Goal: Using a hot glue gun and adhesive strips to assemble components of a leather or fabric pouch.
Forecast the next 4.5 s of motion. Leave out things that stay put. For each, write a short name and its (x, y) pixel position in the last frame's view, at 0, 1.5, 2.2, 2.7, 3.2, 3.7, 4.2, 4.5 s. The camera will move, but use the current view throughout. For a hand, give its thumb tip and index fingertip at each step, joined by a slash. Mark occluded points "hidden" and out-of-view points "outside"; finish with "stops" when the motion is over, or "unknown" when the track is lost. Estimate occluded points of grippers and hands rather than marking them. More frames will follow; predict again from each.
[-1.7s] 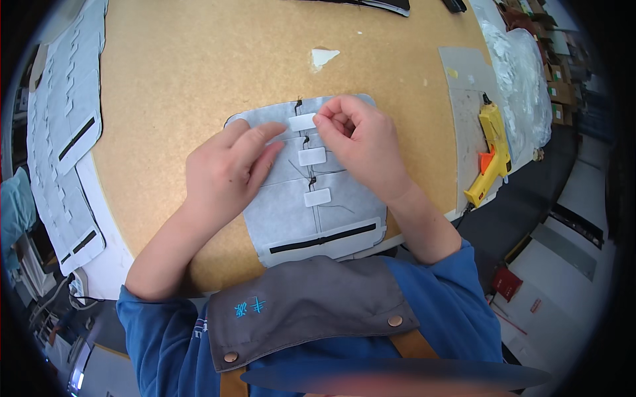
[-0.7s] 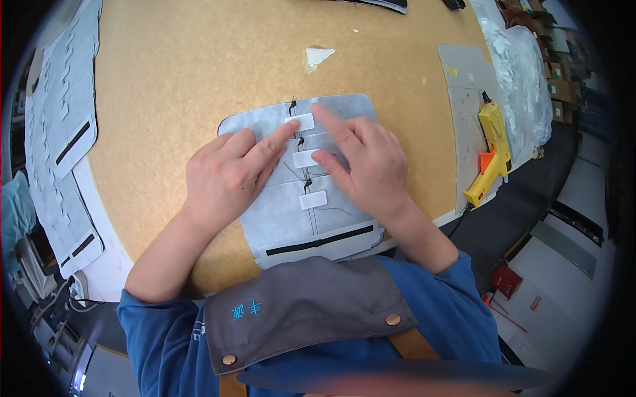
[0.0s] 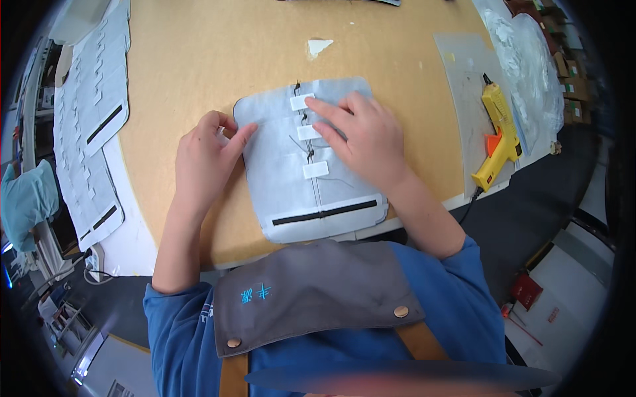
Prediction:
set of overlapping gray panels with white tabs: (310, 161) (138, 149) (111, 171) stops
gray and black zipper pouch panel: hidden hidden hidden hidden outside (323, 34) (284, 98) (286, 135)
gray and black zipper pouch panel: outside outside outside outside outside outside (242, 44) (242, 44)
small bunch of white adhesive strips: (221, 131) hidden hidden (251, 180) (248, 187) (237, 169) (278, 208) (224, 193)
left hand: (248, 128)/(228, 128) (111, 164)/(107, 160) (97, 166)/(105, 169) (268, 145)/(284, 155) (261, 134)/(277, 151) (259, 160)/(271, 164) (292, 172)/(319, 185) (206, 145)/(243, 152)
right hand: (320, 129)/(315, 108) (362, 85)/(366, 63) (339, 80)/(341, 71) outside outside (370, 16)/(350, 24) (306, 83)/(288, 64) (352, 153)/(335, 142)

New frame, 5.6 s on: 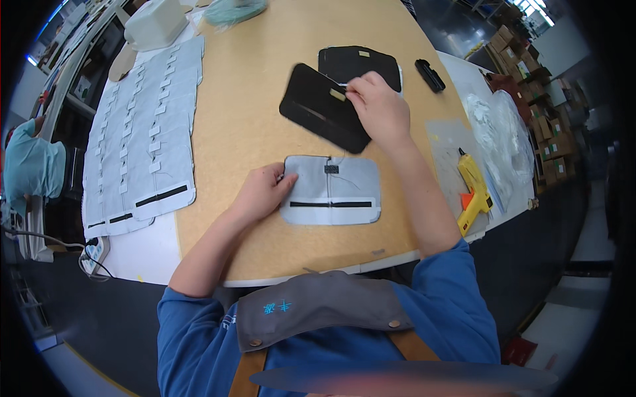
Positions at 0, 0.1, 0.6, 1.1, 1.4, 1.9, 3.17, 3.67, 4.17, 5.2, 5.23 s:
gray and black zipper pouch panel: (331, 190) (328, 183) (337, 152) stops
gray and black zipper pouch panel: (324, 108) (311, 81) (365, 242) (341, 239) (337, 212) (344, 191) (351, 190) stops
gray and black zipper pouch panel: (356, 62) (356, 62) (356, 62) (356, 62) (356, 62) (356, 62) (356, 62) (356, 62) (355, 65) (328, 126) (330, 133)
left hand: (294, 178)/(284, 180) (292, 165)/(282, 162) (290, 203)/(319, 216) (287, 230)/(296, 233) (286, 205)/(278, 216) (297, 190)/(283, 195) (311, 178)/(318, 170) (309, 189)/(321, 169) (313, 178)/(313, 171) (324, 207)/(335, 197) (321, 208)/(331, 201)
right hand: (349, 99)/(353, 92) (355, 86)/(351, 80) (381, 205)/(352, 206) (391, 204)/(361, 211) (369, 209)/(368, 196) (374, 182)/(378, 156) (372, 187)/(369, 176) (391, 141)/(395, 117) (365, 90)/(366, 63) (380, 116)/(362, 99) (381, 131)/(364, 113)

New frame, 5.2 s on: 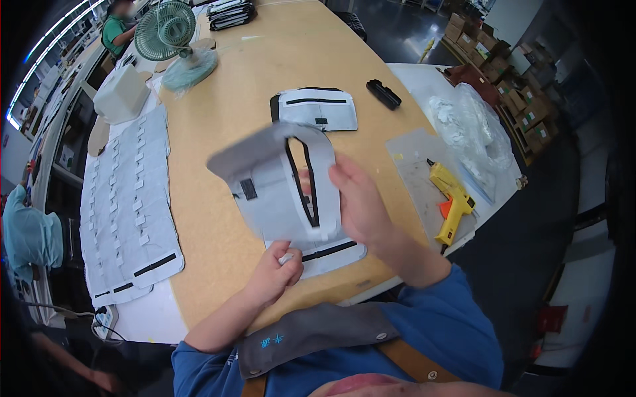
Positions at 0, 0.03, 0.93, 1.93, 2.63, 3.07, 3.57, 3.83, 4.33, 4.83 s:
gray and black zipper pouch panel: (283, 184) (286, 189) (323, 271) (331, 261) stops
small bunch of white adhesive strips: hidden hidden hidden hidden hidden hidden (293, 225) (274, 229) hidden hidden
left hand: (298, 257)/(310, 244) (296, 258)/(306, 249) (277, 271)/(268, 282) (297, 246)/(317, 229) (288, 248)/(290, 242) (299, 231)/(299, 228) (297, 226)/(293, 223) (281, 230)/(276, 226) (299, 239)/(306, 230) (290, 256)/(294, 248)
right hand: (331, 161)/(313, 145) (336, 175)/(317, 159) (363, 258)/(358, 250) (360, 249)/(358, 243) stops

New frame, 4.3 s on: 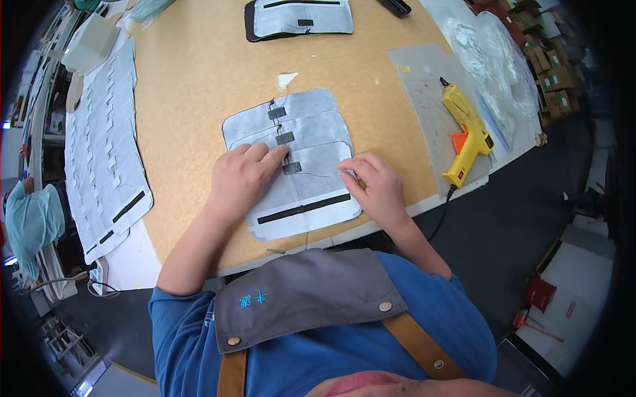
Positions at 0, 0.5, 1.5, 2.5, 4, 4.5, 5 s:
yellow hot glue gun: (471, 129) (471, 129) (471, 129) (499, 128) (471, 143) stops
small bunch of white adhesive strips: hidden hidden hidden hidden (305, 220) (315, 232) (319, 232)
left hand: (271, 162)/(280, 150) (263, 181)/(267, 173) (258, 172)/(260, 158) (199, 159)/(207, 152) (299, 182)/(315, 177) (310, 205)/(330, 204) (308, 213)/(329, 206)

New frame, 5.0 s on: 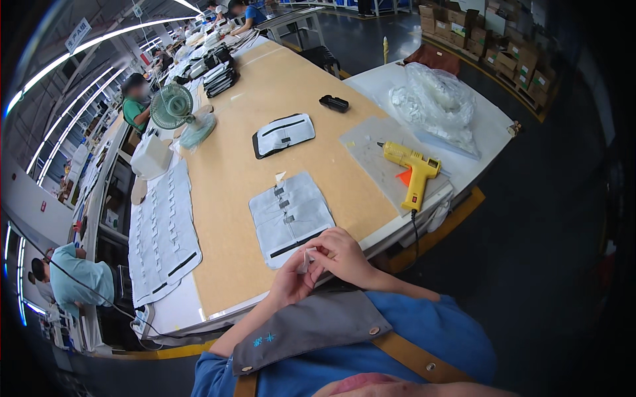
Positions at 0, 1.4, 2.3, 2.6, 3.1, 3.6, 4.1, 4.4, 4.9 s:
yellow hot glue gun: (415, 168) (415, 168) (415, 168) (415, 168) (415, 168) (417, 165) (420, 159) (441, 143) (475, 116)
small bunch of white adhesive strips: (307, 259) (292, 264) (297, 260) (297, 257) (292, 263) (301, 268) (297, 271) (295, 273) hidden
left hand: (300, 250)/(316, 245) (300, 254)/(302, 258) (293, 253)/(293, 259) (292, 249)/(298, 250) (302, 256)/(301, 260) (307, 261)/(312, 254) (297, 258)/(308, 264) (295, 257)/(307, 265) (279, 249)/(280, 262)
right hand: (313, 253)/(312, 246) (316, 242)/(313, 237) (315, 242)/(313, 238) (304, 256)/(304, 254) (308, 263)/(311, 258) (413, 185)/(433, 181) (414, 179)/(426, 173) (429, 170)/(440, 159) (467, 148)/(455, 118)

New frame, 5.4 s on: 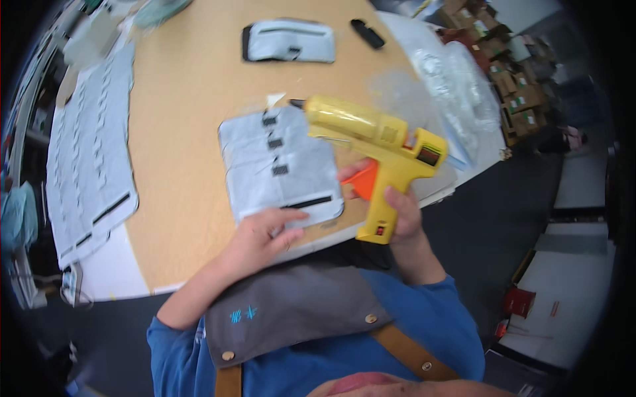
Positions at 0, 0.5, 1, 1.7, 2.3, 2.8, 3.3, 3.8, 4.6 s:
yellow hot glue gun: (386, 149) (484, 133) (532, 137) (561, 200) (542, 168) (420, 185) (456, 154) (460, 156) (447, 153)
left hand: (300, 234)/(301, 217) (300, 257)/(303, 250) (314, 261)/(325, 252) (355, 278)/(358, 261) (267, 265)/(269, 258) (132, 358)/(129, 353) (245, 309)/(241, 304) (185, 241)/(184, 241) (170, 244)/(171, 252)
right hand: (390, 188)/(360, 158) (434, 127)/(393, 89) (502, 117)/(458, 62) (553, 170)/(517, 101) (514, 155)/(487, 94) (375, 153)/(346, 120) (436, 141)/(417, 117) (447, 151)/(435, 136) (442, 157)/(430, 140)

